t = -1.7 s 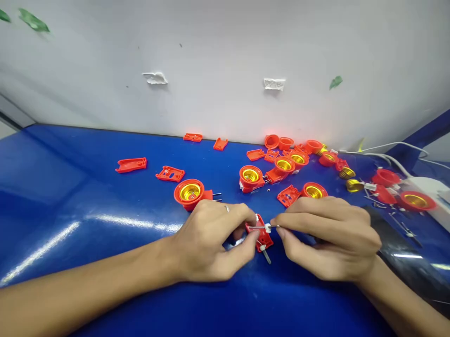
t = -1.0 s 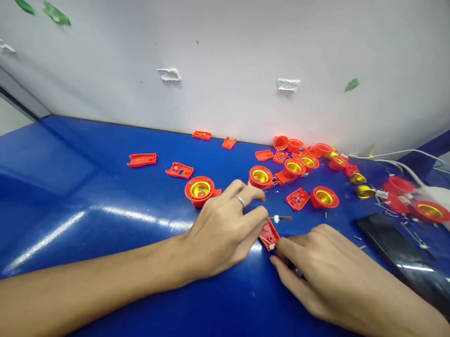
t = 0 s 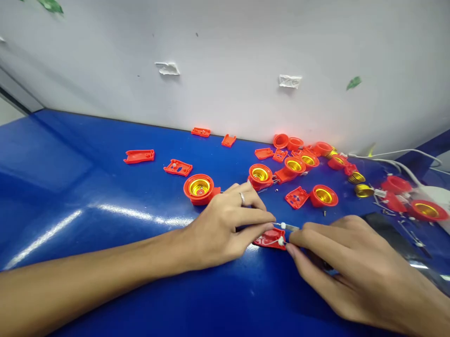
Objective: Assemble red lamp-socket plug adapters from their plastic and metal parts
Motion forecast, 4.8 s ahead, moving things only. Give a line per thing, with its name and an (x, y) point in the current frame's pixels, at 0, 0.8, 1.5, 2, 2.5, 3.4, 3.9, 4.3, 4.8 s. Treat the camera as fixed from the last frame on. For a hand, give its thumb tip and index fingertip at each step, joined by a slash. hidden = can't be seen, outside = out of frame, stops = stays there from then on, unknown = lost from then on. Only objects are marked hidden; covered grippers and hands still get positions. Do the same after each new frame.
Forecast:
red plug housing base with white switch: (269, 239) (269, 239) (263, 212) (266, 216) (266, 216) (268, 225) (269, 232) stops
metal plug pin with white holder and wire: (283, 226) (280, 220) (272, 223) (272, 218) (273, 218) (275, 221) stops
small dark-handled screwdriver: (330, 271) (309, 252) (295, 241) (296, 236) (297, 236) (302, 237) hidden hidden hidden
assembled red lamp-socket adapter with gold socket: (202, 190) (202, 190) (197, 187) (199, 185) (195, 186) (190, 191) stops
left hand: (272, 224)/(277, 227) (269, 209)/(278, 204) (267, 221)/(274, 228) (272, 220)/(283, 224) (274, 221)/(282, 226) (275, 221)/(281, 231) (277, 218)/(283, 230) (276, 218)/(282, 232) (274, 219)/(277, 230)
right hand: (294, 248)/(297, 258) (287, 225)/(282, 231) (279, 228)/(287, 245) (278, 221)/(277, 235) (278, 221)/(280, 239) (282, 233)/(285, 242) (280, 231)/(288, 249) stops

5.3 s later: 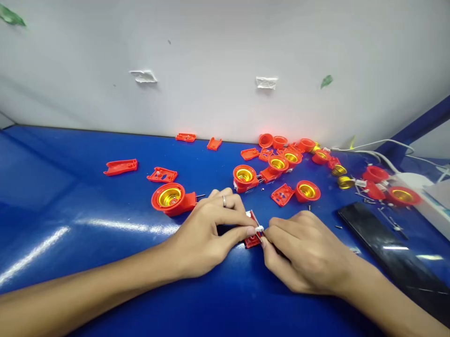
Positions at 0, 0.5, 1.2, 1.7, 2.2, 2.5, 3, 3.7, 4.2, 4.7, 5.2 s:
red plug housing base with white switch: (252, 232) (252, 232) (258, 246) (256, 246) (250, 241) (247, 241) (250, 241) (248, 245) (246, 245) (243, 244) (244, 240)
metal plug pin with white holder and wire: (260, 228) (261, 238) (266, 249) (265, 251) (263, 249) (262, 252) (259, 251) (252, 262) (251, 263) (248, 253) (252, 253)
small dark-handled screwdriver: hidden hidden hidden hidden hidden hidden hidden hidden (275, 262) (275, 259) (273, 253)
left hand: (257, 226)/(257, 243) (254, 235)/(257, 251) (259, 244)/(259, 262) (260, 252)/(262, 270) (256, 246)/(259, 259) (259, 253)/(256, 265) (251, 251)/(254, 260) (249, 266)/(252, 276) (243, 267)/(254, 273) (237, 262)/(250, 270) (231, 253)/(245, 264)
right hand: (267, 239)/(275, 256) (270, 249)/(273, 263) (274, 261)/(284, 282) (276, 259)/(288, 281) (273, 259)/(281, 277) (271, 267)/(281, 284) (265, 271)/(275, 288) (257, 283)/(270, 297) (253, 271)/(260, 269) (254, 257)/(256, 266) (257, 251)/(258, 261)

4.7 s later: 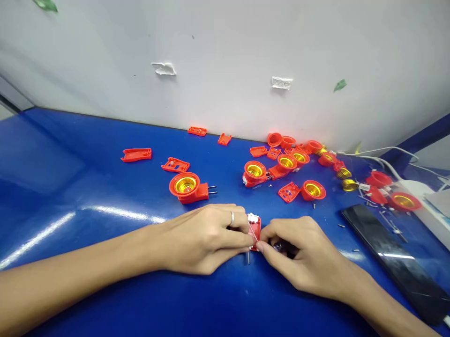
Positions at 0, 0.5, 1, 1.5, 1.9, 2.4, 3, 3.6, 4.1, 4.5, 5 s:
small dark-handled screwdriver: (283, 247) (279, 242) (281, 239) (283, 235) (279, 234) (288, 232) (308, 236) (285, 265) (276, 267) (277, 267) (281, 258)
left hand: (249, 246)/(260, 254) (243, 238)/(255, 249) (244, 239)/(259, 246) (249, 237)/(251, 248) (254, 237)/(251, 249) (253, 239)/(259, 234) (252, 234)/(261, 240) (250, 241)/(257, 242) (254, 244)/(259, 245) (253, 236)/(255, 248) (250, 236)/(250, 252)
right hand: (263, 244)/(264, 253) (265, 239)/(265, 249) (261, 234)/(261, 247) (264, 230)/(268, 247) (261, 229)/(266, 247) (264, 224)/(269, 245) (267, 237)/(266, 252) (271, 247)/(278, 269) (267, 248)/(272, 270) (269, 246)/(273, 269) (269, 242)/(276, 269)

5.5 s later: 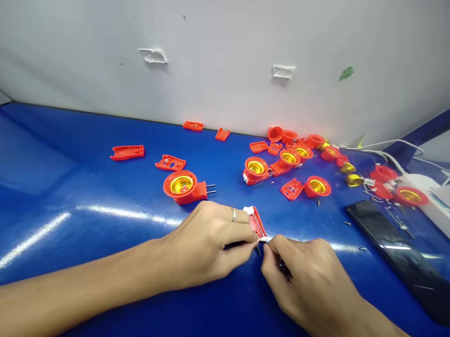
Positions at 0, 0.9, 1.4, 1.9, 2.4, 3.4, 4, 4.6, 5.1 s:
small dark-handled screwdriver: (283, 267) (284, 264) (288, 256) (284, 253) (281, 258) hidden hidden (283, 226) (279, 224)
right hand: (271, 247)/(275, 271) (272, 244)/(277, 266) (272, 241)/(282, 264) (268, 242)/(277, 262) (268, 244)/(272, 263) (267, 248)/(277, 266) (266, 240)/(281, 266) (264, 236)/(279, 249) (262, 238)/(277, 247)

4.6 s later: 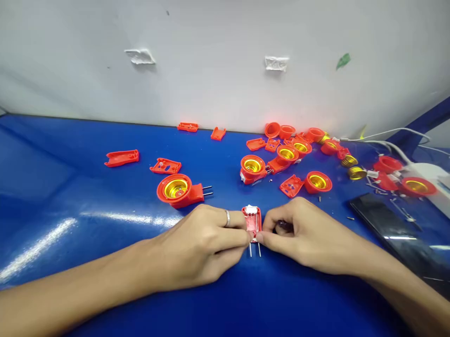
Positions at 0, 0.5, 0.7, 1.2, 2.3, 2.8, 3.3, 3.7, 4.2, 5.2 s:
red plug housing base with white switch: (252, 223) (252, 223) (252, 223) (253, 224) (254, 221) (253, 220) (252, 218) (259, 218) (261, 226) (254, 225)
metal plug pin with white holder and wire: (258, 241) (258, 242) (258, 241) (258, 244) (257, 237) (255, 236) (250, 234) (246, 224) (246, 230) (246, 233)
small dark-handled screwdriver: (283, 226) (278, 224) (279, 222) (276, 221) (284, 218) (305, 221) (333, 226) hidden hidden hidden
right hand: (263, 236)/(279, 249) (261, 239)/(277, 247) (261, 238)/(273, 248) (257, 240)/(277, 245) (261, 227)/(274, 247) unknown

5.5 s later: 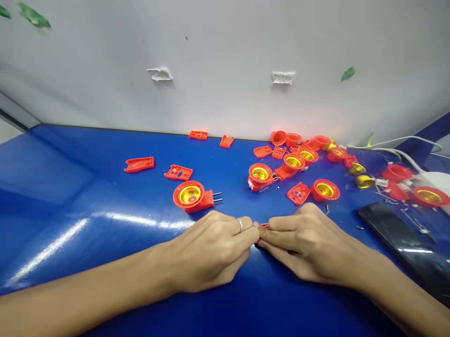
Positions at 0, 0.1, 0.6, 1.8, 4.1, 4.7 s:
red plug housing base with white switch: (264, 231) (264, 233) (277, 236) (278, 241) stops
metal plug pin with white holder and wire: (256, 239) (256, 240) (266, 240) (262, 239) (262, 239) hidden
red plastic cover plate with holes: (299, 193) (299, 193) (299, 193) (299, 193) (296, 213) (272, 243)
small dark-handled screwdriver: hidden hidden (301, 238) hidden (322, 216) (328, 262)
left hand: (249, 237)/(244, 256) (250, 237)/(244, 253) (253, 240)/(250, 241) (250, 236)/(259, 231) (245, 298)/(265, 295) (251, 237)/(266, 234)
right hand: (265, 239)/(264, 247) (266, 240)/(264, 247) (273, 243)/(268, 243) (333, 253)/(306, 226) (308, 219)/(286, 205) (284, 258)/(273, 226)

